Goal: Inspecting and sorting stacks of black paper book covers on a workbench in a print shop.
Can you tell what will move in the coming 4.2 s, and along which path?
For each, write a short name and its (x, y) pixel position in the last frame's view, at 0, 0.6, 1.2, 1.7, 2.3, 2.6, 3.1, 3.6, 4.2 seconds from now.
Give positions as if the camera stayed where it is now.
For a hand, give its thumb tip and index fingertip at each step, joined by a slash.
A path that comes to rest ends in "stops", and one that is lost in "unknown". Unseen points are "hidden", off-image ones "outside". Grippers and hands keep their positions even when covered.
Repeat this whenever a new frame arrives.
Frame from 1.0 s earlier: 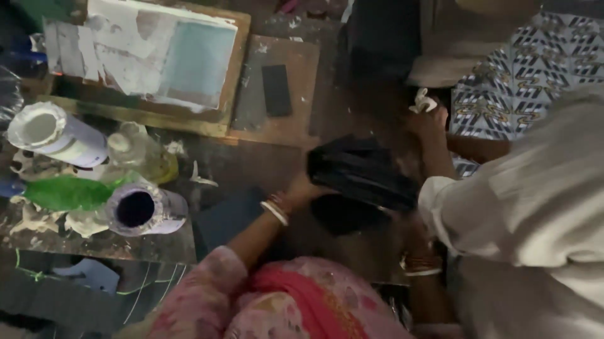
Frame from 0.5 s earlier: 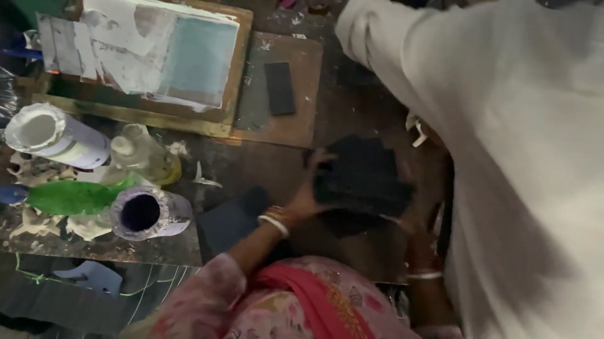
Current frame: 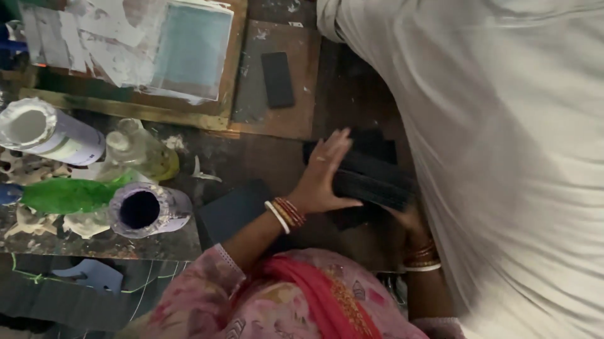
stack of black paper covers: (366, 181) (366, 181) (370, 176) (385, 170) (382, 183) (378, 186) (391, 190) (389, 195) (427, 14)
left hand: (360, 206)/(350, 140) (354, 191)/(372, 160) (334, 193)/(319, 148) (362, 196)/(344, 137) (367, 188)/(404, 161) (365, 195)/(391, 168) (360, 214)/(346, 162) (351, 208)/(350, 168) outside
right hand: (380, 204)/(381, 187) (377, 196)/(397, 163) (388, 203)/(402, 187) (395, 197)/(440, 160) (406, 209)/(415, 159) (401, 216)/(410, 171) (408, 217)/(407, 210) (411, 222)/(418, 202) (413, 94)/(412, 84)

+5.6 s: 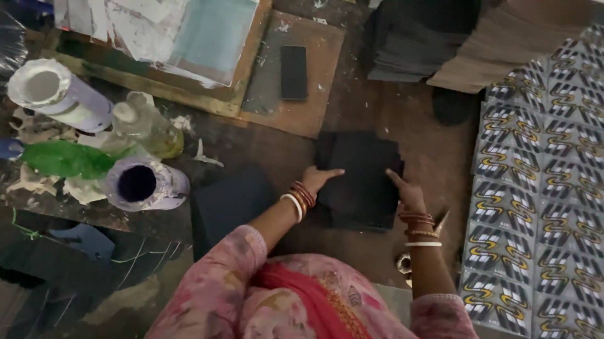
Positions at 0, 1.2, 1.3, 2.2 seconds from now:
stack of black paper covers: (361, 181) (401, 176) (408, 173) (418, 178)
left hand: (342, 169)/(335, 170) (377, 178)/(360, 147) (378, 177)/(358, 147) (381, 188)/(362, 162)
right hand: (389, 173)/(391, 180) (406, 182)/(407, 173) (408, 183)/(411, 174) (433, 198)/(427, 188)

